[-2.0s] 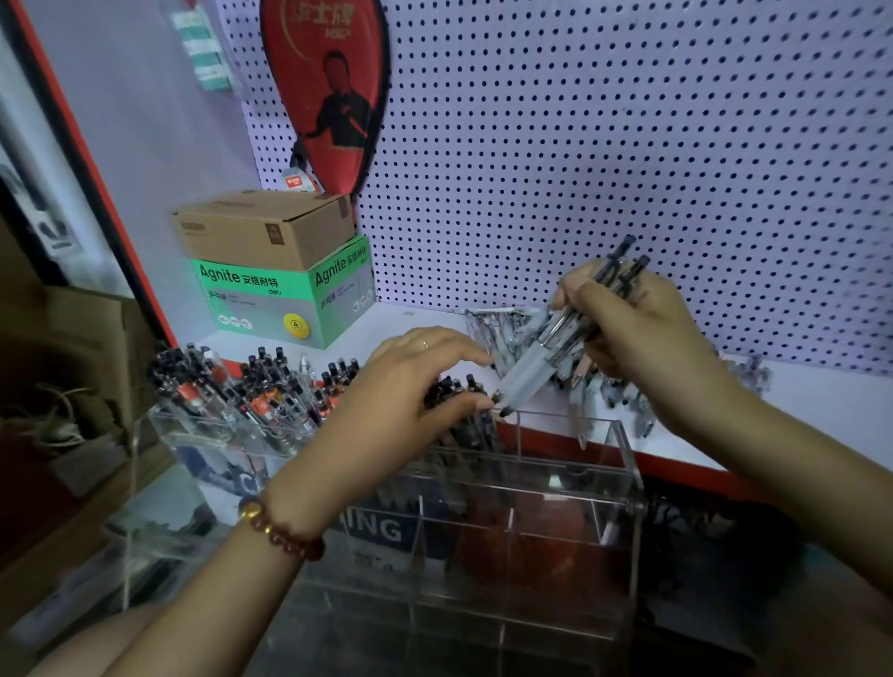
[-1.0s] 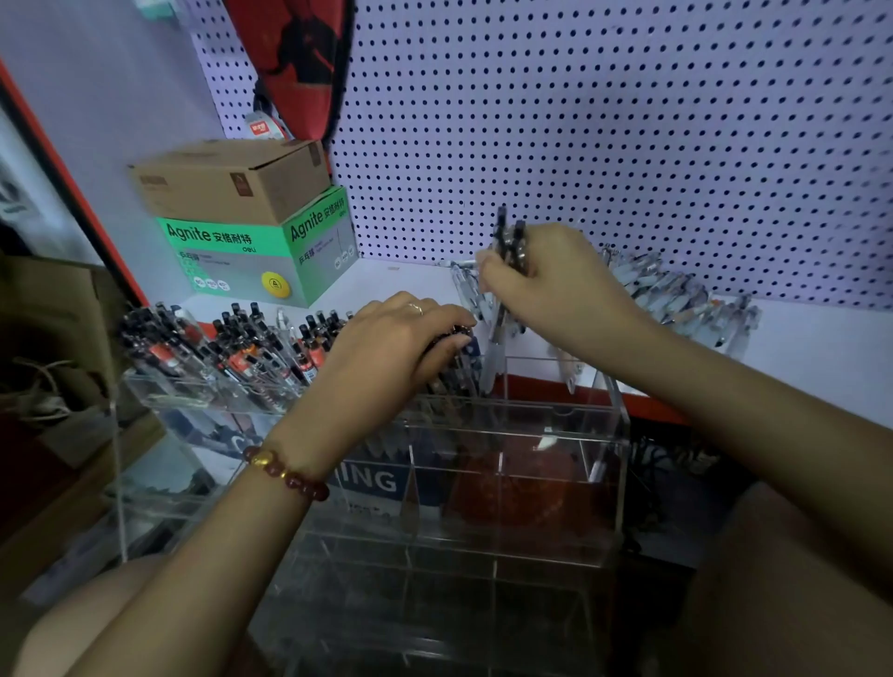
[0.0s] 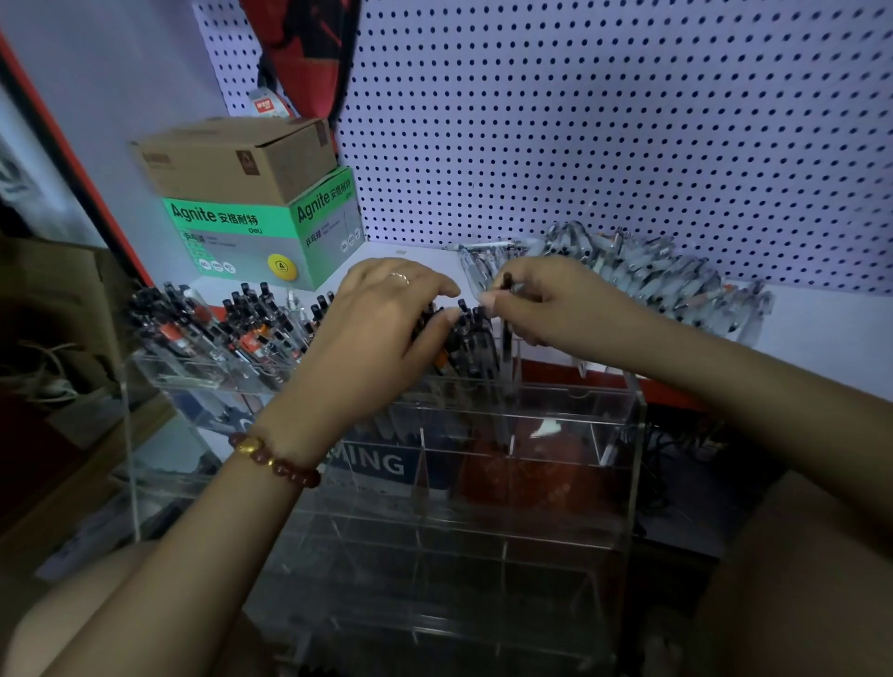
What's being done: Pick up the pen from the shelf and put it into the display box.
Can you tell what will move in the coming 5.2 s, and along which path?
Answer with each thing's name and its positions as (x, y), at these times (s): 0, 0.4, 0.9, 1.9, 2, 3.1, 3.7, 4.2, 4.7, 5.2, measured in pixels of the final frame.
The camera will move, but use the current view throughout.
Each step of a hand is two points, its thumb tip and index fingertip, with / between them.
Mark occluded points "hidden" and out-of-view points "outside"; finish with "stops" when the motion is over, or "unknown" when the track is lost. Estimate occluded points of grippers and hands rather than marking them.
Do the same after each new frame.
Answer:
pair of black-capped pens: (505, 343) (504, 345) (499, 375) (495, 360) (495, 360) hidden hidden hidden hidden hidden
blue-grey gel pen: hidden hidden hidden (494, 243) (494, 243) (494, 243) (462, 223) (426, 200) (386, 234) (384, 229)
white translucent gel pen: hidden hidden hidden hidden hidden hidden hidden hidden (471, 239) (455, 249)
left hand: (461, 308)/(455, 292) (491, 334)/(480, 283) (507, 342)/(469, 334) (431, 393)/(471, 371) (429, 394)/(470, 371) (470, 235)/(466, 246) (447, 234)/(457, 233) (411, 201)/(423, 169) (379, 206)/(395, 188) (377, 209)/(400, 187)
right hand: (476, 290)/(498, 310) (480, 275)/(500, 286) (477, 297)/(501, 327) (515, 355)/(514, 368) (516, 358)/(514, 367) (510, 204)/(505, 221) (459, 279)/(454, 266) (417, 199)/(440, 196) (485, 226)/(469, 230) (480, 239)/(477, 247)

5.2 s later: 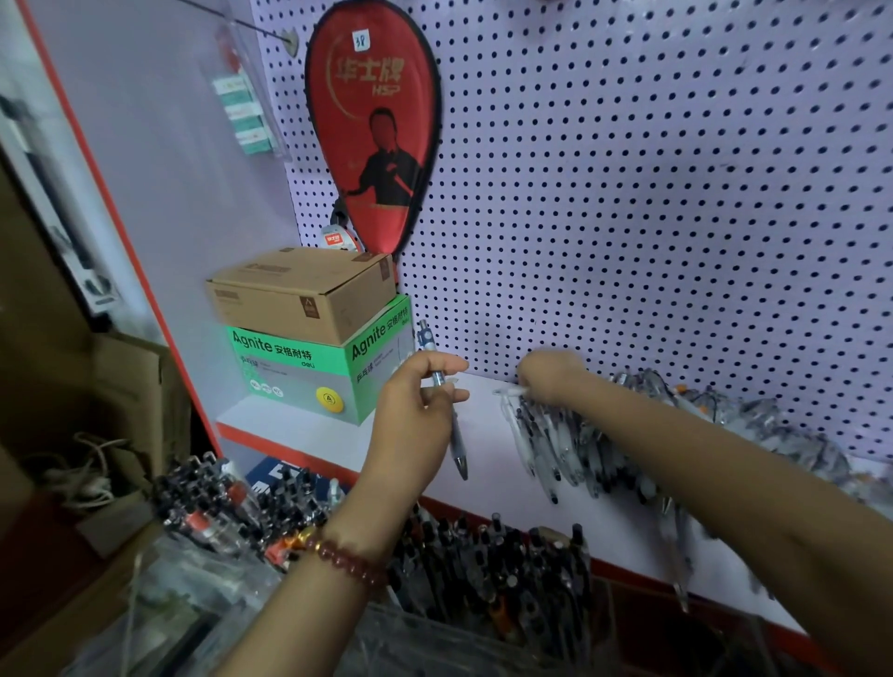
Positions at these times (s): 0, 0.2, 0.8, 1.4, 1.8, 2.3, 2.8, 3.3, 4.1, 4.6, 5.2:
blue-grey gel pen: (444, 401) (444, 400) (527, 437) (578, 476) (657, 518) (710, 537) (619, 599) (612, 611) (645, 654) (644, 634) (644, 623)
white translucent gel pen: (513, 389) (512, 358) (521, 411) (606, 425) (723, 519) (747, 543) (659, 633) (625, 614) (639, 654) (635, 644) (626, 624)
left hand: (437, 379)/(466, 365) (437, 375)/(466, 363) (503, 379)/(557, 377) (595, 441)/(625, 471) (695, 553)/(681, 498) (635, 594)/(633, 528) (609, 590)/(608, 520) (600, 583)/(609, 531) (622, 594)/(618, 579) (621, 585)/(622, 594) (541, 456)/(543, 466)
right hand: (542, 380)/(538, 392) (530, 348)/(525, 358) (568, 451)/(474, 382) (674, 445)/(641, 406) (694, 457)/(679, 477) (733, 465)/(734, 487) (613, 592)/(609, 560) (619, 629)/(603, 589) (617, 595)/(634, 602) (620, 590)/(606, 574) (617, 441)/(596, 444)

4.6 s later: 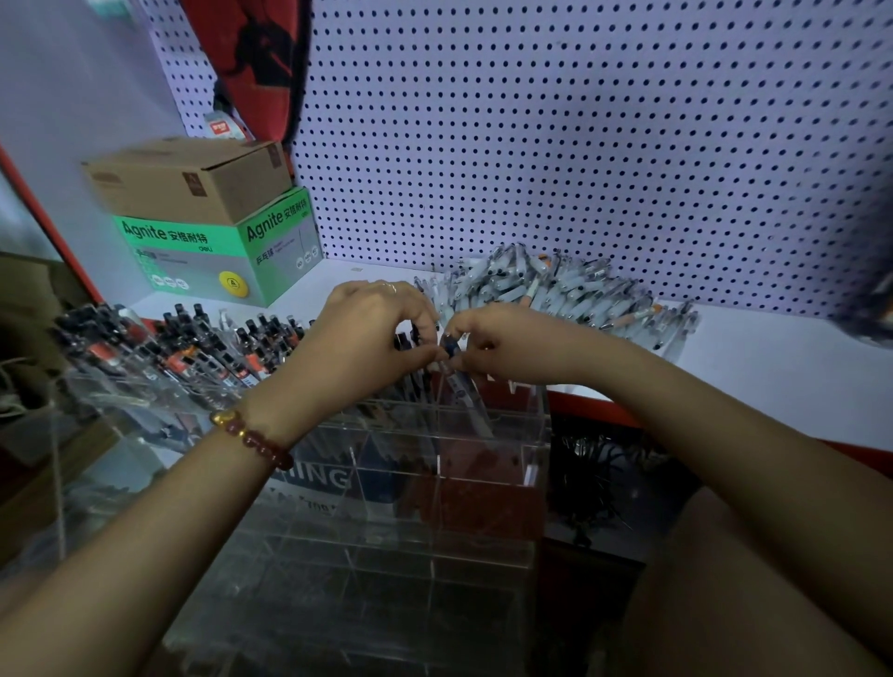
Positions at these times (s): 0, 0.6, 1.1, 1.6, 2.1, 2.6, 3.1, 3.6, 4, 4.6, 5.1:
white translucent gel pen: hidden hidden (407, 303) (340, 238) (286, 229) (285, 225) (317, 225) (363, 184) (448, 276) (506, 360) (488, 385)
dark-capped gel pen: hidden hidden hidden hidden (416, 310) (382, 315) (335, 193) (372, 172) (472, 263) (513, 360) (496, 386)
left hand: (444, 352)/(438, 350) (384, 267)/(388, 276) (334, 259)/(343, 267) (327, 245)/(335, 223) (300, 231)/(319, 229) (296, 223)/(320, 223) (330, 201)/(359, 213) (389, 215)/(406, 223) (455, 300)/(439, 176) (456, 347)/(456, 327) (474, 340)/(466, 330)
right hand: (446, 358)/(441, 354) (461, 271)/(445, 274) (402, 311)/(426, 308) (353, 263)/(366, 272) (407, 328)/(439, 325) (412, 322)/(432, 324) (357, 261)/(366, 275) (381, 220)/(428, 261) (453, 238)/(464, 278) (479, 351)/(517, 362) (467, 391)/(478, 364)

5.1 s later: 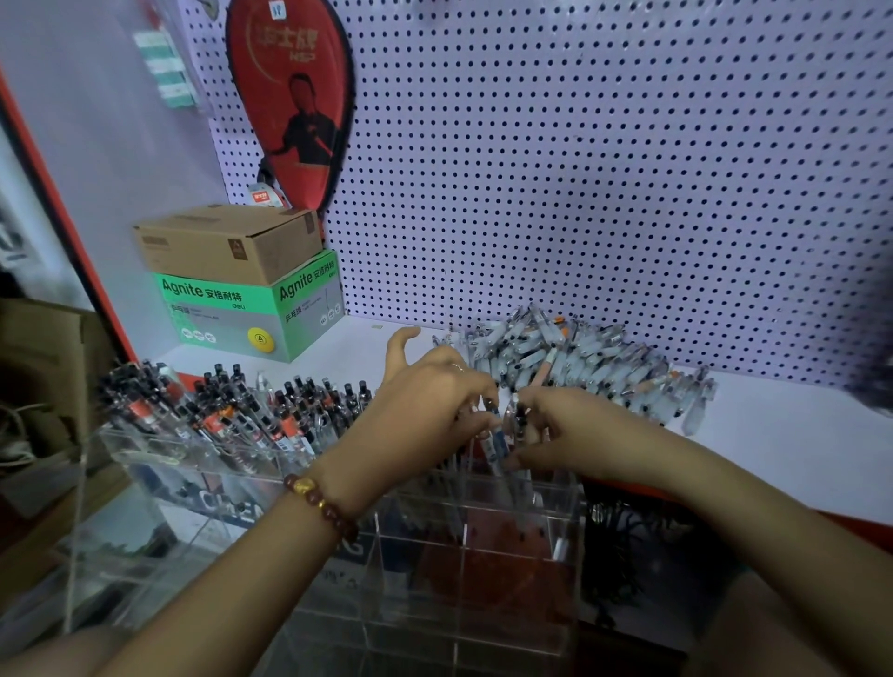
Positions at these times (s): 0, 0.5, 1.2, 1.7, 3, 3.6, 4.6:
white translucent gel pen: (518, 454) (497, 447) (483, 451) (481, 453) hidden hidden hidden
dark-capped gel pen: (526, 455) (503, 454) (495, 454) (493, 453) hidden hidden hidden
white translucent gel pen: hidden hidden hidden hidden (423, 332) (367, 273) (346, 259)
dark-capped gel pen: hidden hidden hidden hidden hidden (416, 350) (415, 249)
left hand: (506, 409)/(497, 397) (500, 388)/(496, 393) (489, 422)/(494, 382) (474, 433)/(489, 376) (362, 311)/(374, 321) (370, 297)/(359, 298) (363, 272)/(363, 286)
right hand: (497, 459)/(507, 432) (485, 459)/(479, 412) (484, 450)/(468, 399) (484, 460)/(475, 419) (433, 343)/(441, 333) (354, 273)/(361, 293) (407, 263)/(419, 283)

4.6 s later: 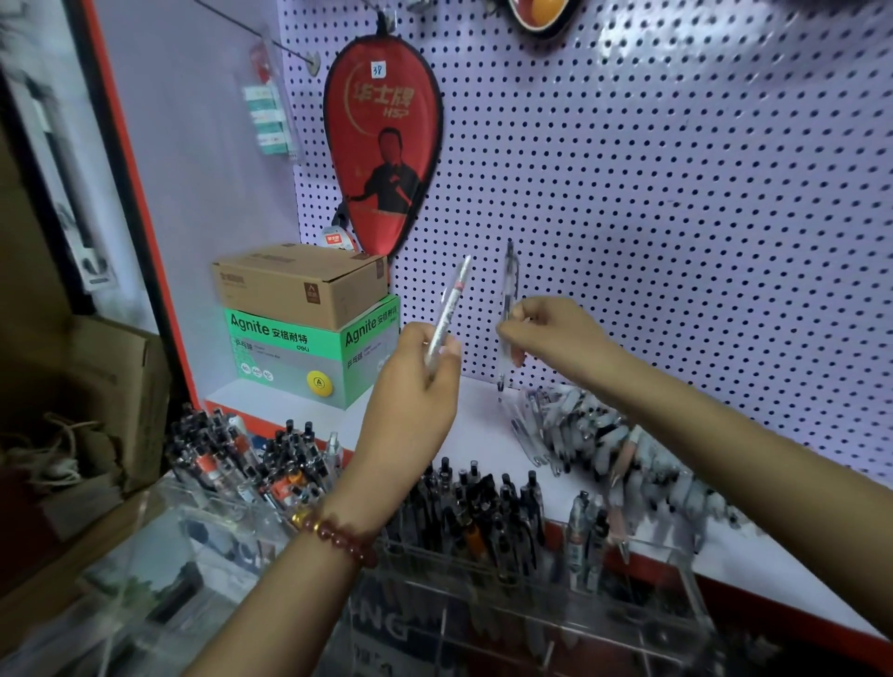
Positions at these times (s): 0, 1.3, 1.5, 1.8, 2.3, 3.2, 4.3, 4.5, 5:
white translucent gel pen: (442, 324) (680, 476) (651, 512) (626, 524) (598, 553) (591, 556) (584, 562) hidden hidden
dark-capped gel pen: (508, 314) (699, 467) (660, 513) (640, 526) (607, 557) (601, 561) (596, 568) hidden hidden
left hand: (457, 338)/(457, 354) (628, 523)/(627, 464) (618, 532)/(618, 482) (607, 525)/(612, 492) (584, 531)/(608, 476) (605, 557)/(609, 475) (616, 552)/(608, 435) (580, 464)/(575, 410) (519, 413)/(536, 401)
right hand: (499, 329)/(509, 350) (682, 419)/(706, 461) (629, 476)/(652, 493) (602, 508)/(624, 530) (608, 573)/(611, 538) (591, 563)/(575, 497) (613, 518)/(606, 507) (636, 439)/(623, 444) (575, 375)/(548, 368)

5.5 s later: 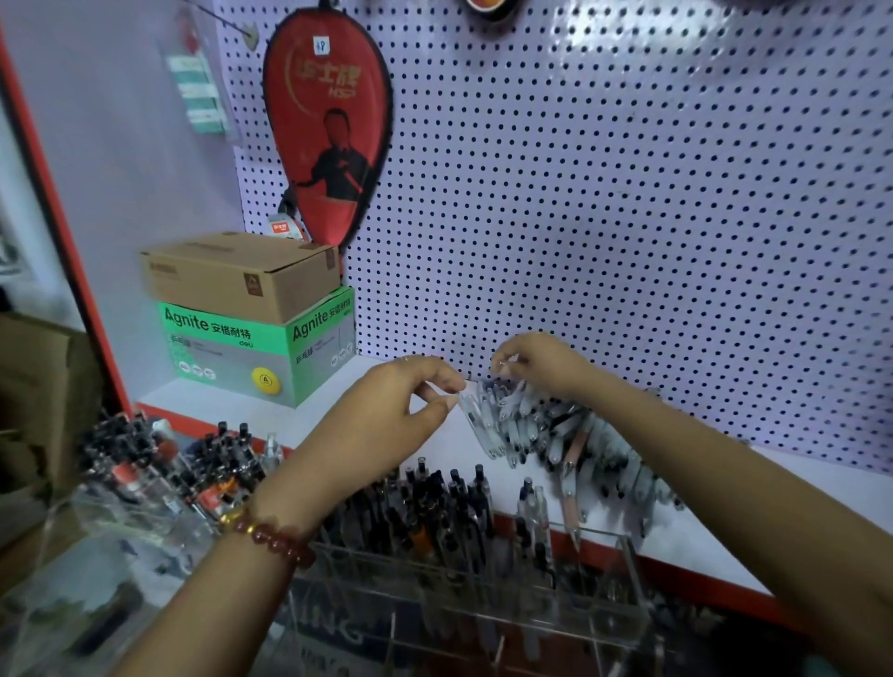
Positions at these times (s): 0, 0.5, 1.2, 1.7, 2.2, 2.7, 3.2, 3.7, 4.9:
white gel pen with red band: (505, 368) (477, 370) (482, 362) (477, 363) (497, 369) (555, 390) (594, 404) (626, 441) (548, 557)
dark-capped gel pen with red band: hidden hidden (597, 385) (581, 365) (555, 363) (572, 394) (607, 410) (639, 447) (562, 563)
left hand: (454, 392)/(469, 387) (466, 349)/(488, 327) (481, 380)/(501, 385) (472, 382)/(494, 388) (500, 386)/(495, 361) (557, 409)/(574, 372) (575, 431)/(591, 399) (593, 542)/(573, 461) (559, 565)/(563, 496)
right hand: (508, 365)/(498, 372) (479, 383)/(467, 371) (594, 383)/(599, 407) (584, 381)/(603, 410) (547, 377)/(570, 400) (551, 417)/(553, 400) (602, 366)/(574, 357) (631, 381)/(642, 404) (554, 556)/(544, 521)

